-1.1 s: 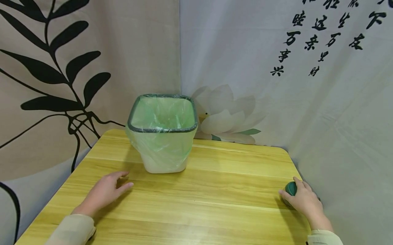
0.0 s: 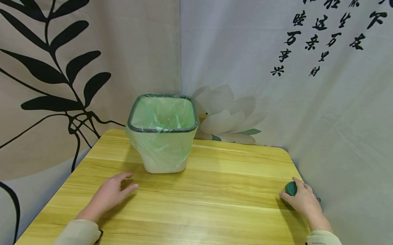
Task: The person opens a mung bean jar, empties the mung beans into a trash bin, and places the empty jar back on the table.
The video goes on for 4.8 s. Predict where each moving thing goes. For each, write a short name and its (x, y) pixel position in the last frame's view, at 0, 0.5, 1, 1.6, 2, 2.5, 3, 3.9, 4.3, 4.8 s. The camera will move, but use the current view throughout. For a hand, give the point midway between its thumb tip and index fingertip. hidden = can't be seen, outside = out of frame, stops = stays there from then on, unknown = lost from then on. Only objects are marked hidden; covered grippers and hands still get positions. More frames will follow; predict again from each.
small glass jar of mung beans with green lid: (290, 193) (290, 193) (290, 193) (289, 193) (286, 191) (285, 188) (286, 187) (282, 184) (280, 184) (276, 182)
left hand: (133, 179) (136, 180) (140, 182) (144, 184) (148, 184) (148, 184) (149, 184) (151, 184) (153, 184) (156, 184)
right hand: (282, 183) (282, 183) (285, 185) (284, 184) (281, 183) (279, 176) (282, 174) (279, 172) (277, 172) (273, 170)

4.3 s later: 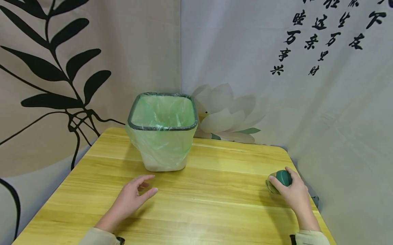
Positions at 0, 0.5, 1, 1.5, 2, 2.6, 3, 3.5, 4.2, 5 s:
small glass jar of mung beans with green lid: (279, 182) (275, 180) (271, 180) (268, 180) (265, 180) (259, 181) (256, 181) (253, 181) (248, 182) (238, 183)
left hand: (153, 182) (156, 182) (160, 180) (163, 180) (166, 182) (170, 184) (171, 186) (175, 187) (179, 190) (187, 190)
right hand: (276, 171) (272, 169) (268, 168) (265, 168) (262, 169) (256, 170) (253, 169) (249, 170) (244, 171) (233, 171)

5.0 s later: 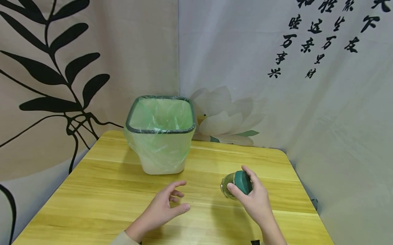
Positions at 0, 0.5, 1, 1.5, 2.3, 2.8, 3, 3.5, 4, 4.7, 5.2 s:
small glass jar of mung beans with green lid: (236, 185) (227, 183) (218, 183) (215, 185) (210, 187) (207, 189) (206, 188) (204, 190) stops
left hand: (185, 193) (199, 189) (203, 188) (204, 188) (205, 187) (203, 188) stops
right hand: (231, 174) (222, 172) (213, 173) (210, 174) (204, 176) (201, 178) (199, 177) (200, 178) (208, 172) (199, 176) (198, 176)

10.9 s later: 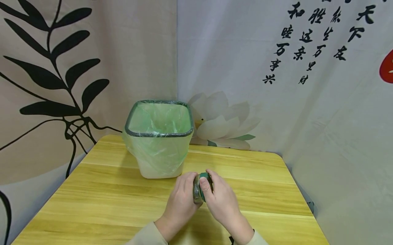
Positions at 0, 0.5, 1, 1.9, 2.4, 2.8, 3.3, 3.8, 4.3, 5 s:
small glass jar of mung beans with green lid: (201, 187) (203, 188) (202, 191) (199, 192) (199, 195) (198, 196) (198, 196) (199, 191) (201, 189) (203, 191)
left hand: (194, 185) (198, 186) (201, 191) (199, 193) (201, 197) (202, 200) (202, 199) (196, 191) (194, 188) (199, 192)
right hand: (201, 173) (200, 177) (198, 180) (199, 178) (193, 183) (193, 186) (192, 187) (198, 177) (198, 176) (199, 180)

